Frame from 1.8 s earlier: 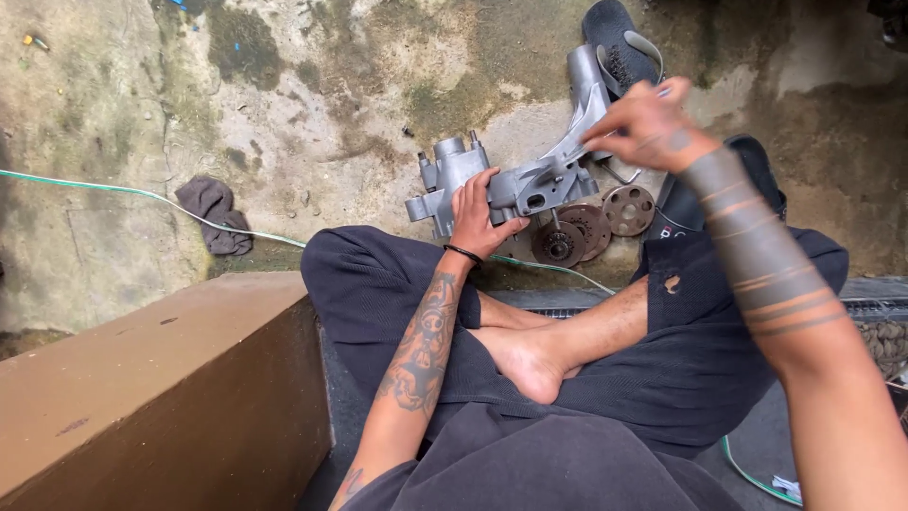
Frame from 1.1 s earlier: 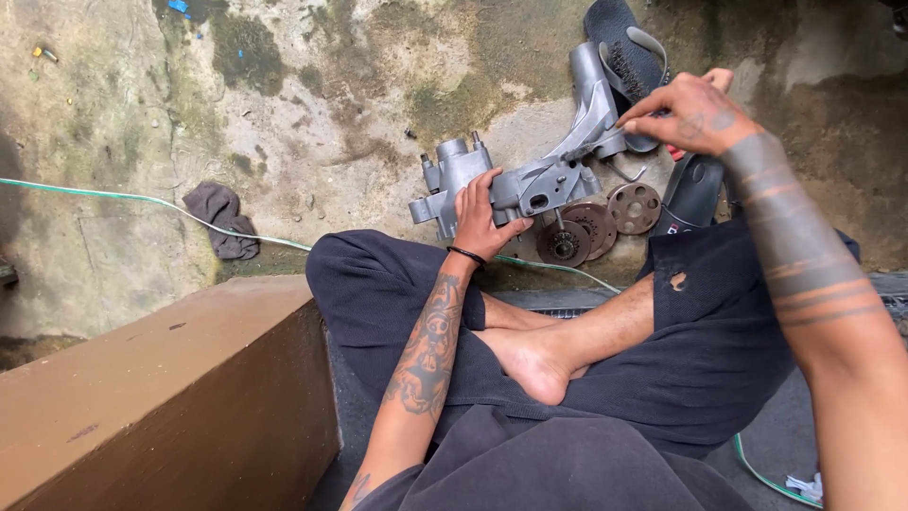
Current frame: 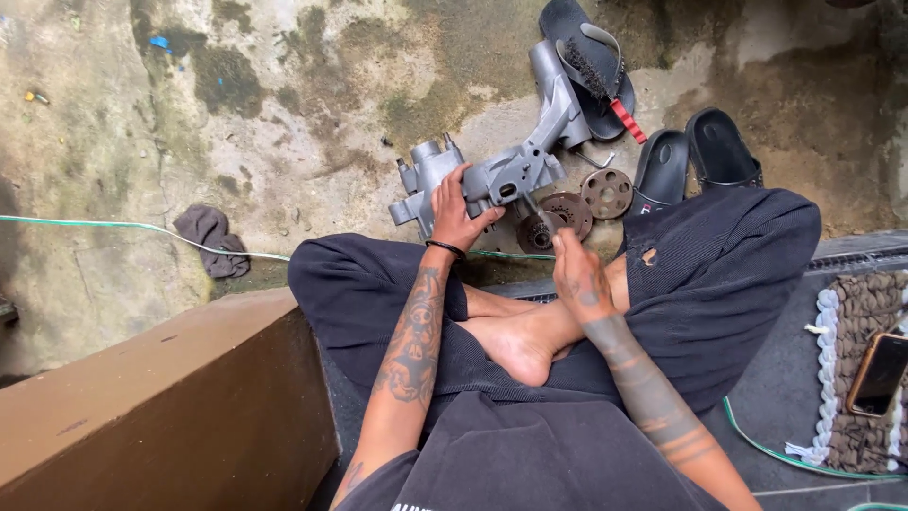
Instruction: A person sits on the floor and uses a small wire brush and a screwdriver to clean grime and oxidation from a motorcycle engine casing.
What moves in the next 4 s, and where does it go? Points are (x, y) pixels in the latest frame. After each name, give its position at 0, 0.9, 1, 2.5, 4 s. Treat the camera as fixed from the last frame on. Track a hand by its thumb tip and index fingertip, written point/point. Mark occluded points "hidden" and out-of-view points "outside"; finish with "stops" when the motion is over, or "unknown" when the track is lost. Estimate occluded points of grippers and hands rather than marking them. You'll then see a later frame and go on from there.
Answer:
small thin wire brush: (541, 216) (534, 203) (543, 193) (537, 173) (568, 124)
left hand: (505, 210)/(470, 161) (506, 208)/(471, 158) (506, 208)/(471, 159) (492, 212)/(468, 181) (482, 214)/(464, 178)
right hand: (560, 233)/(552, 237) (541, 213)/(543, 212) (552, 204)/(556, 200) (552, 168)/(562, 159) (585, 109)/(587, 103)

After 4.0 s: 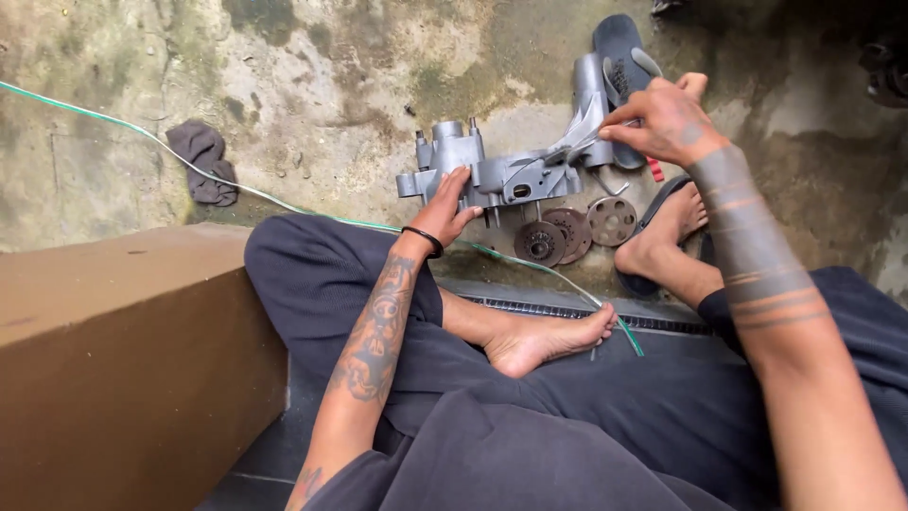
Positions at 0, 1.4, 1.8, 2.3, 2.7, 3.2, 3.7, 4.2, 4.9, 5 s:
silver engine casing: (514, 169) (521, 175) (522, 179) stops
small thin wire brush: (585, 143) (554, 168) (538, 187) (551, 221) (555, 229) (570, 227) (547, 225) (547, 217) (543, 219) (540, 225)
left hand: (476, 211)/(467, 170) (487, 215)/(475, 171) (491, 218)/(478, 174) (489, 221)/(476, 176) (487, 222)/(474, 178) (487, 227)/(480, 166) (497, 222)/(494, 179) stops
right hand: (606, 133)/(609, 127) (567, 163)/(575, 155) (549, 181)/(552, 175) (568, 246)/(563, 256) (568, 256)/(560, 257) (581, 255)/(571, 254) (553, 251)/(545, 251) (555, 246)/(548, 250) (556, 242)/(546, 246) (543, 240)/(542, 243)

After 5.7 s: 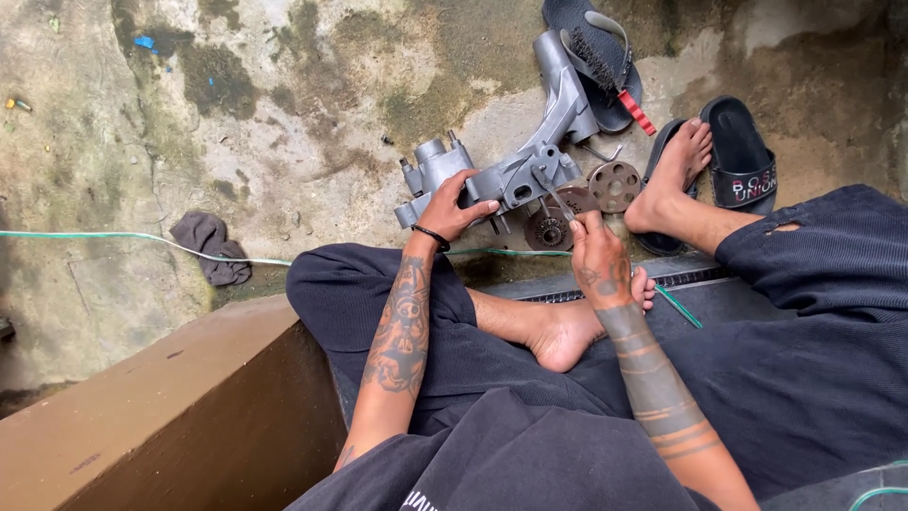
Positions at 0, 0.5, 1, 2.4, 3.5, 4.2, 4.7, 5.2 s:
small thin wire brush: (559, 200) (577, 185) (574, 227) (599, 161) (565, 132) (554, 102) (544, 111) hidden
right hand: (575, 225)/(576, 223) (592, 214)/(585, 210) (578, 254)/(569, 249) (618, 159)/(617, 153) (578, 123)/(583, 132) (574, 88)/(585, 91) (563, 90)/(572, 96) (539, 70)/(556, 77)

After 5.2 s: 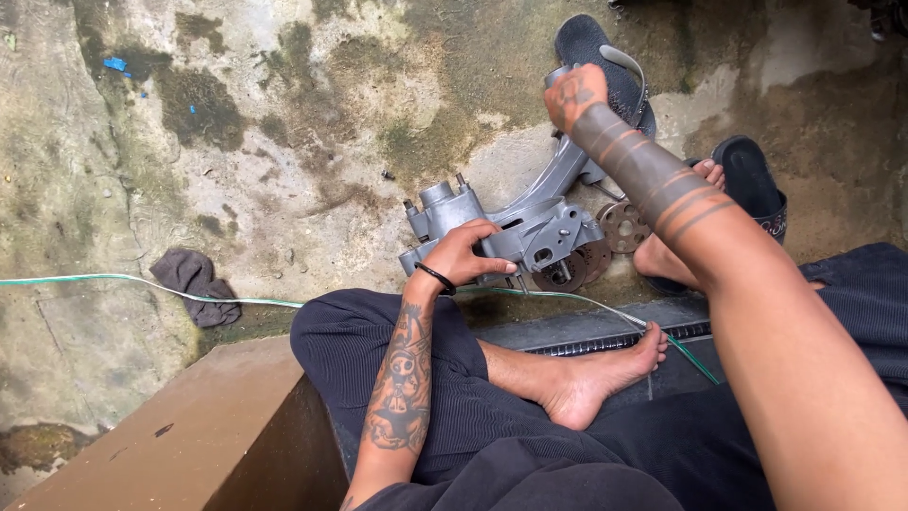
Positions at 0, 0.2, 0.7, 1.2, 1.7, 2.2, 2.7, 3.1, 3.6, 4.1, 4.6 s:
small thin wire brush: hidden hidden hidden (584, 154) (587, 197) (587, 171) (586, 166) (599, 190) (588, 193) (571, 232) (564, 255)
left hand: (513, 272)/(502, 240) (512, 273)/(501, 239) (513, 273)/(502, 238) (509, 272)/(499, 250) (509, 269)/(499, 246) (507, 263)/(502, 232) (508, 264)/(503, 231) (505, 265)/(498, 229) (508, 264)/(496, 226) (508, 264)/(487, 222) (504, 266)/(482, 224)
right hand: (564, 102)/(582, 111) (554, 97)/(566, 109) (564, 106)/(579, 109) (606, 151)/(605, 153) (600, 203)/(599, 200) (600, 175)/(597, 174) (608, 177)/(605, 175) (606, 206)/(602, 212) (593, 208)/(583, 214) (587, 241)/(580, 241) (575, 269)/(565, 271)

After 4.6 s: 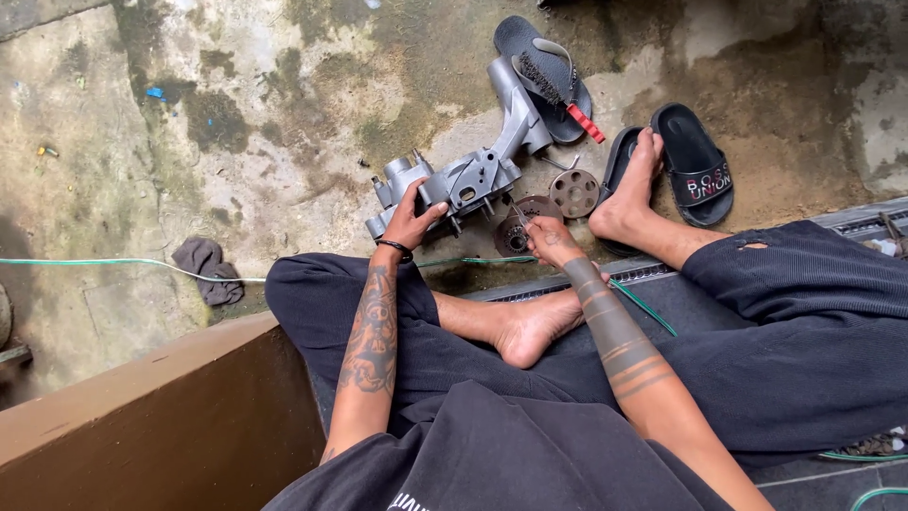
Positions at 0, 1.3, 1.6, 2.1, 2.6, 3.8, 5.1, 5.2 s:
silver engine casing: (460, 175) (462, 183) (465, 181) (472, 181) (474, 185) stops
small thin wire brush: (519, 214) (514, 242) (489, 239) (500, 237) (511, 223) (515, 219) (504, 228) (502, 230)
left hand: (448, 207)/(430, 177) (471, 220)/(441, 165) (472, 222)/(449, 172) (458, 201)/(452, 176) (459, 206)/(446, 193) (457, 201)/(446, 195) stops
right hand: (530, 226)/(524, 232) (514, 229)/(518, 225) (492, 253)/(484, 250) (511, 256)/(498, 246) (511, 235)/(511, 235) (518, 228)/(516, 229) (507, 234)/(512, 232) (498, 242)/(504, 230)

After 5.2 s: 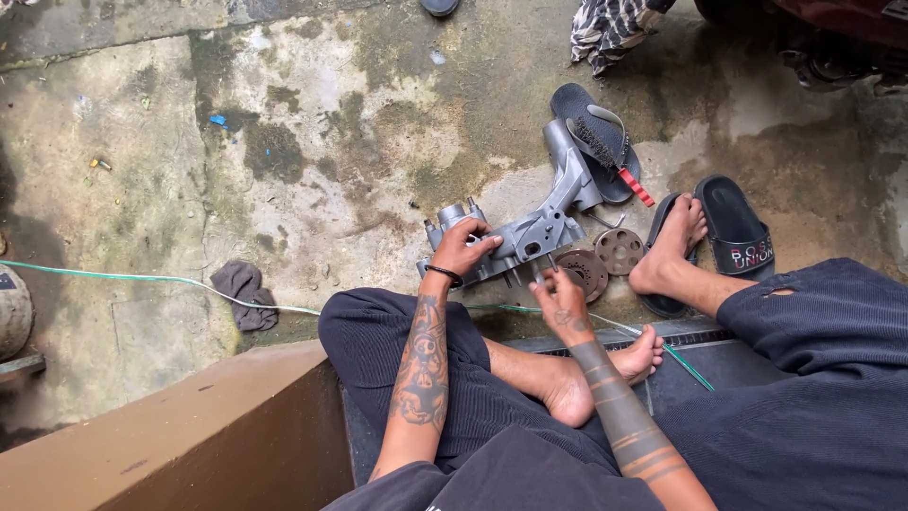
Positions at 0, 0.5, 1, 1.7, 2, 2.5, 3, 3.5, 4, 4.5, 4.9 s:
small thin wire brush: (538, 275) (546, 271) (554, 283) (533, 277) (532, 288) (525, 302) (554, 260) (553, 249) (536, 223) (554, 213) (647, 149)
left hand: (500, 241)/(491, 235) (501, 239)/(490, 234) (500, 241)/(489, 235) (499, 240)/(488, 234) (500, 241)/(489, 236) (498, 242)/(487, 237) (491, 235)/(482, 229) (484, 239)/(473, 231) (491, 278)/(467, 238) (490, 288)/(469, 241) (438, 241)/(421, 219)
right hand: (533, 287)/(539, 276) (543, 276)/(549, 268) (559, 274)/(549, 277) (543, 281)/(533, 286) (539, 282)/(526, 294) (548, 315)/(548, 337) (565, 262)/(566, 277) (583, 265)/(582, 287) (556, 210)/(550, 218) (570, 200)/(574, 199) (648, 189)/(645, 197)

